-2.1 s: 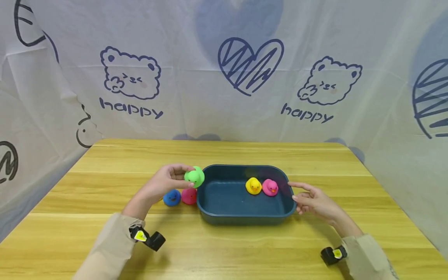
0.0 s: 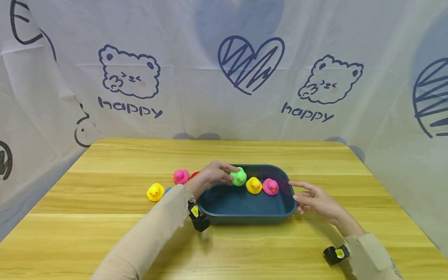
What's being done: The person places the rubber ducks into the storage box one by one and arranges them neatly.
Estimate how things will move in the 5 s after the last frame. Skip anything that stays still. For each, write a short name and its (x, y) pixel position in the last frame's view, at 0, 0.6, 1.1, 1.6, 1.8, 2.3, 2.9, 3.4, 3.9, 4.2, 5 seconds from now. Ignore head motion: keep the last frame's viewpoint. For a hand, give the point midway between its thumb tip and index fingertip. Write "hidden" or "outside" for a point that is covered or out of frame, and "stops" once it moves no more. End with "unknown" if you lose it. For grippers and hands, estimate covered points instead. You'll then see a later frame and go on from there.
left hand: (235, 173) (234, 181) (233, 181) (231, 181) (231, 180) (230, 172) (228, 169) (219, 166) (203, 166) (194, 167) (168, 172)

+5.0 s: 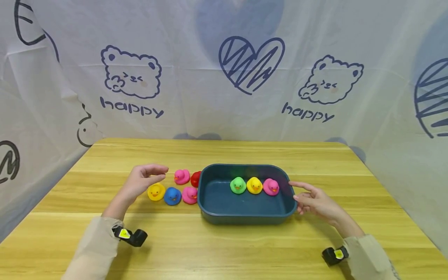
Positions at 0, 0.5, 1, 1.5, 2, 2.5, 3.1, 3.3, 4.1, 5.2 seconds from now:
yellow rubber duck: (156, 192) (156, 192) (157, 191) (157, 192) (156, 184) (169, 173) (193, 167) (201, 168) (222, 178) (227, 179)
left hand: (169, 171) (159, 179) (158, 185) (158, 186) (157, 181) (170, 171) (193, 167) (201, 167) (219, 175) (223, 174)

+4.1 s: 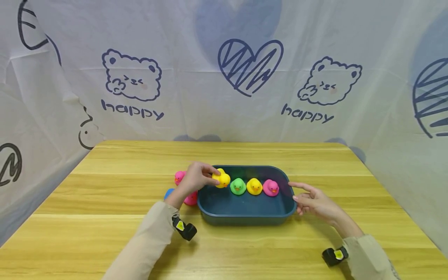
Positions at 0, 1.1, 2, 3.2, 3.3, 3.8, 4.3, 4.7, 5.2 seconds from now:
left hand: (218, 176) (223, 175) (223, 179) (220, 168) (220, 167) (215, 166) (206, 168) (194, 172) (185, 179)

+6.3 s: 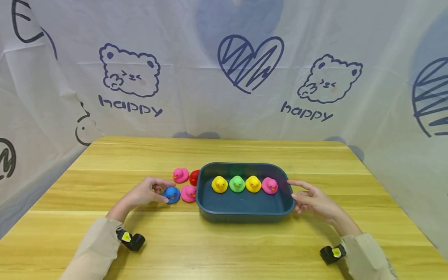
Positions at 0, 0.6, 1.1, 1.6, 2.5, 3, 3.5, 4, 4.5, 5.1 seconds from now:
blue rubber duck: (171, 195) (172, 194) (169, 189) (170, 179) (190, 166) (206, 164) (222, 167) (240, 174) (252, 178) (266, 190)
left hand: (173, 191) (174, 191) (172, 186) (175, 179) (193, 167) (207, 164) (221, 167) (237, 172) (247, 176) (261, 187)

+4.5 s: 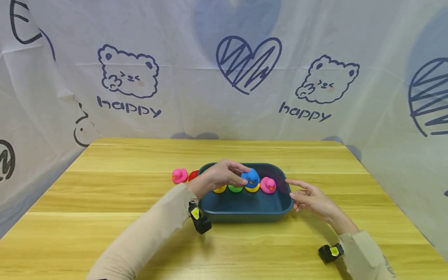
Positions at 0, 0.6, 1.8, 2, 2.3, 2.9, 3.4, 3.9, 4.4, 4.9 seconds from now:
blue rubber duck: (251, 178) (265, 190) (273, 205) stops
left hand: (246, 176) (260, 187) (266, 201) (267, 201) (268, 202) (264, 197) (264, 190) (259, 182) (249, 176) (237, 175)

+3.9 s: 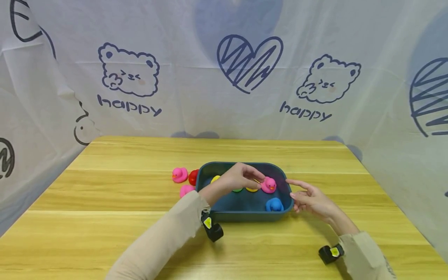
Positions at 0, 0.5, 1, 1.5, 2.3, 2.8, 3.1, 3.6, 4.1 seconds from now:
left hand: (259, 181) (250, 176) (238, 175) (220, 170) (197, 173) (190, 181) (190, 185) (192, 190) (189, 188)

